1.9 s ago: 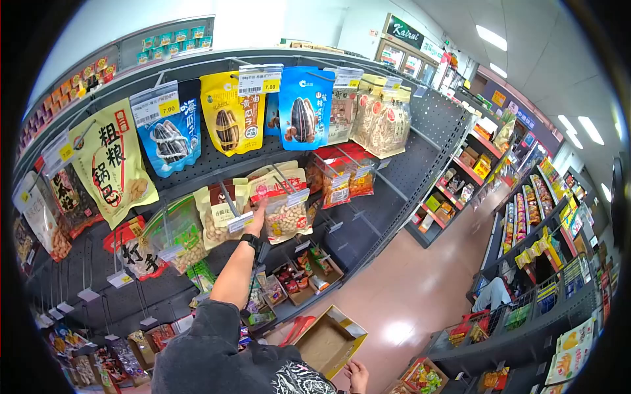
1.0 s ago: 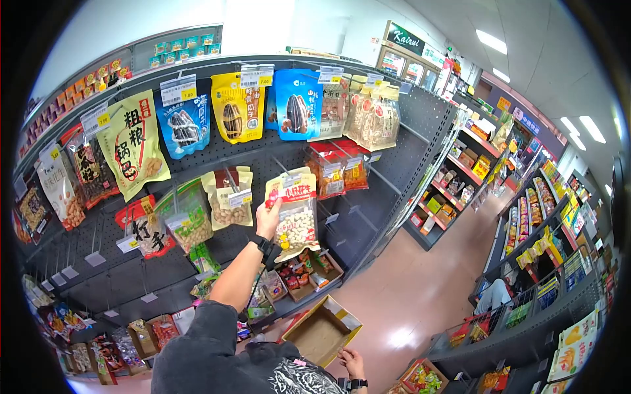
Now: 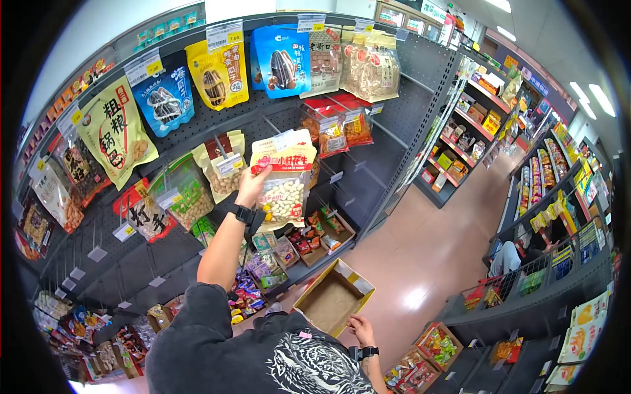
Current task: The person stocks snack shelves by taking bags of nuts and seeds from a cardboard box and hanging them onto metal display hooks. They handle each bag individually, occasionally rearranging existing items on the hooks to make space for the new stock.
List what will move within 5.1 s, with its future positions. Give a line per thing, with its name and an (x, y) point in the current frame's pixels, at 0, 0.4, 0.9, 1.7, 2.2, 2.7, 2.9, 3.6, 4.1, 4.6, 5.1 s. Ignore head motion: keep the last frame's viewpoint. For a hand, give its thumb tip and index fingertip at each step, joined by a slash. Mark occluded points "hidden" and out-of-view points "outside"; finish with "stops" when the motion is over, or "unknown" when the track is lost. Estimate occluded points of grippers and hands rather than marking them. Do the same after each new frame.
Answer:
cream and red peanut bag: (282, 185) (303, 236) (327, 313) (317, 306) (322, 317) (324, 318) (324, 318) (321, 318) (316, 310) (277, 260) (252, 241)
left hand: (270, 167)/(272, 164) (301, 221)/(303, 217) (327, 304)/(335, 303) (293, 306)/(292, 302) (272, 236)/(277, 256) (271, 244)/(278, 267) (266, 245)/(275, 266) (250, 243)/(259, 248) (246, 238)/(259, 252) (262, 258)/(267, 250) (240, 235)/(243, 230)
right hand: (352, 319)/(350, 316) (349, 319)/(353, 311) (353, 317)/(354, 312) (326, 303)/(329, 303) (339, 314)/(338, 317) (337, 317)/(339, 321) (336, 316)/(340, 322) (336, 322)/(335, 324) (339, 309)/(333, 305) (368, 258)/(357, 249) (290, 223)/(289, 215)

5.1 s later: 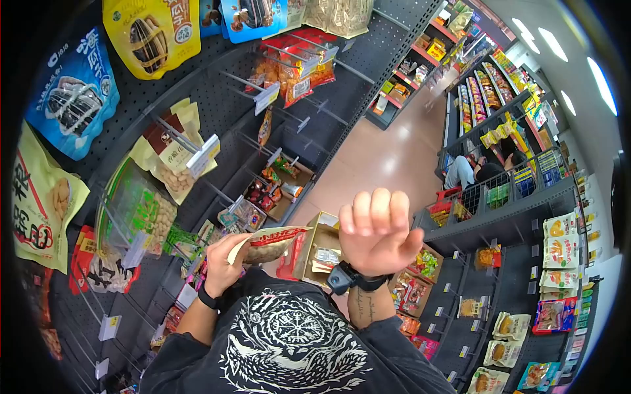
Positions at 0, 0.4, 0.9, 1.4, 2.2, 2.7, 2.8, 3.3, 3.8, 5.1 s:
cream and red peanut bag: (268, 245) (253, 250) (261, 250) (267, 258) (267, 259) (268, 259) (268, 258) (254, 228) (261, 137) (226, 108)
left hand: (248, 245)/(249, 237) (250, 243)/(252, 236) (248, 254)/(251, 246) (242, 262)/(243, 253) (242, 261)/(243, 252) (243, 261)/(244, 252) (243, 261)/(244, 252) (231, 227)/(231, 220) (237, 142)/(240, 135) (237, 177)/(221, 158)
right hand: (420, 246)/(397, 229) (258, 278)/(227, 229) (258, 295)/(262, 290) (257, 318)/(259, 314) (258, 324)/(263, 320) (258, 323)/(262, 321) (258, 322)/(262, 320) (247, 246)/(241, 219) (244, 155)/(252, 124) (212, 118)/(216, 86)

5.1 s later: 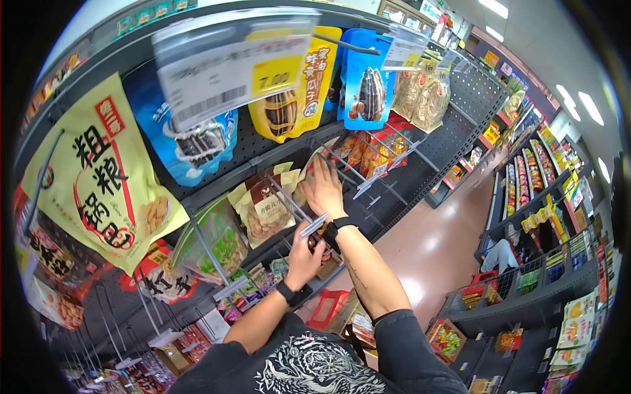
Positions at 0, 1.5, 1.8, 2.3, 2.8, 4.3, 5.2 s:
cream and red peanut bag: hidden (371, 319) (393, 304) (355, 284) (347, 274) (341, 222) (341, 221)
left hand: (322, 244)/(311, 224) (370, 318)/(368, 318) (396, 311)/(397, 308) (358, 278)/(368, 269) (326, 256)/(349, 255) (313, 277)/(315, 262) (312, 274)/(313, 262)
right hand: (307, 185)/(318, 158) (402, 356)/(401, 354) (393, 331)/(414, 306) (358, 342)/(380, 290) (343, 298)/(368, 267) (330, 237)/(350, 209) (329, 239)/(348, 209)

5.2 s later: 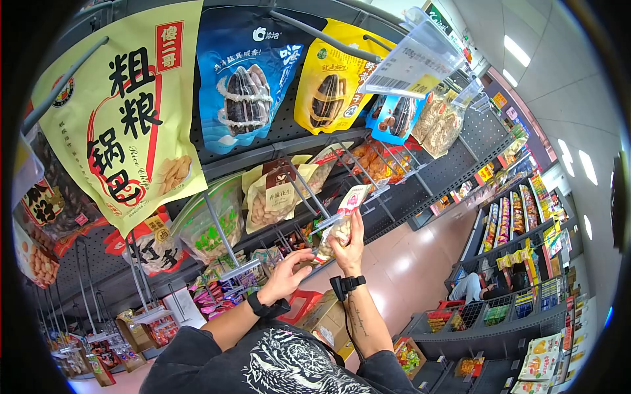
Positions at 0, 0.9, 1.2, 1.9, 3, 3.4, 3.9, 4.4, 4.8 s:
cream and red peanut bag: (341, 223) hidden hidden (320, 184) (315, 178) stops
cream and red peanut bag: hidden hidden hidden hidden (338, 338) (330, 338) (330, 345) (369, 335) (397, 281)
yellow cardboard box: (330, 323) (330, 323) (330, 323) (330, 323) (330, 323) (330, 323) (333, 316) (357, 317) (367, 309)
left hand: (310, 269)/(312, 257) (308, 269)/(311, 259) (308, 270)/(312, 260) (294, 271)/(296, 261) (327, 347)/(331, 340) (323, 344)/(320, 344) (328, 345)/(328, 341) (366, 326)/(369, 322) (391, 280)/(393, 277)

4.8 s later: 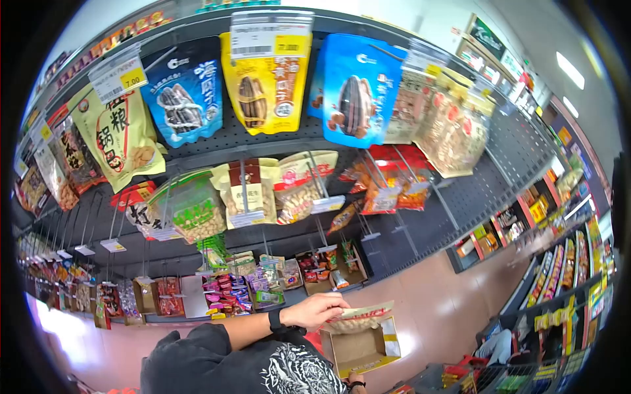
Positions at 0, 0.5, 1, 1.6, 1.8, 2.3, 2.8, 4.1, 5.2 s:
cream and red peanut bag: (359, 318) (324, 250) (318, 231) (306, 211) (300, 206) (308, 203) stops
yellow cardboard box: (363, 345) (365, 343) (365, 343) (365, 343) (365, 343) (365, 343) (365, 343) (365, 343) (374, 314)
left hand: (341, 312)/(348, 310) (304, 248)/(309, 244) (300, 215)/(302, 211) (287, 192)/(290, 192) (282, 184)/(281, 187) (285, 214)/(271, 206) (307, 333)/(303, 330) (284, 330)/(280, 331) (328, 345)/(321, 343)
right hand: (349, 373)/(352, 369) (334, 257)/(347, 234) (352, 211)/(350, 209) (346, 192)/(346, 190) (343, 189)/(347, 187) (365, 340)/(366, 338) (343, 388)/(343, 387) (350, 384)/(350, 385) (385, 338)/(387, 339)

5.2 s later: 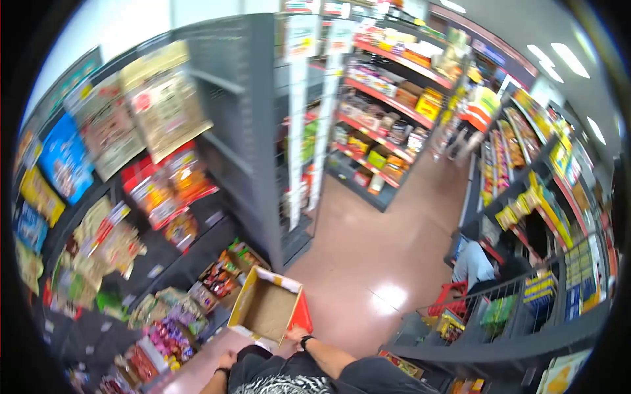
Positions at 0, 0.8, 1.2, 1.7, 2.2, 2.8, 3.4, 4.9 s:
yellow cardboard box: (266, 307) (301, 298) (306, 298) (300, 296) stops
red and orange snack bag: (158, 200) (158, 200) (158, 200) (154, 195) (151, 215) (227, 270) (319, 303) (260, 286)
red and orange snack bag: hidden hidden hidden hidden (153, 189) (153, 189) (153, 189) (147, 206)
left hand: (236, 353)/(233, 353) (231, 338)/(228, 339) (190, 275)/(191, 273) (160, 225)/(154, 219) (149, 246)/(150, 240) (201, 287)/(203, 277) (260, 329)/(263, 321) (152, 231)/(148, 224)
right hand: (280, 330)/(292, 328) (303, 329)/(305, 332) (312, 326)/(320, 328) (199, 258)/(201, 249) (208, 263)/(207, 257) (261, 281)/(262, 273) (319, 312)/(320, 310) (252, 294)/(253, 291)

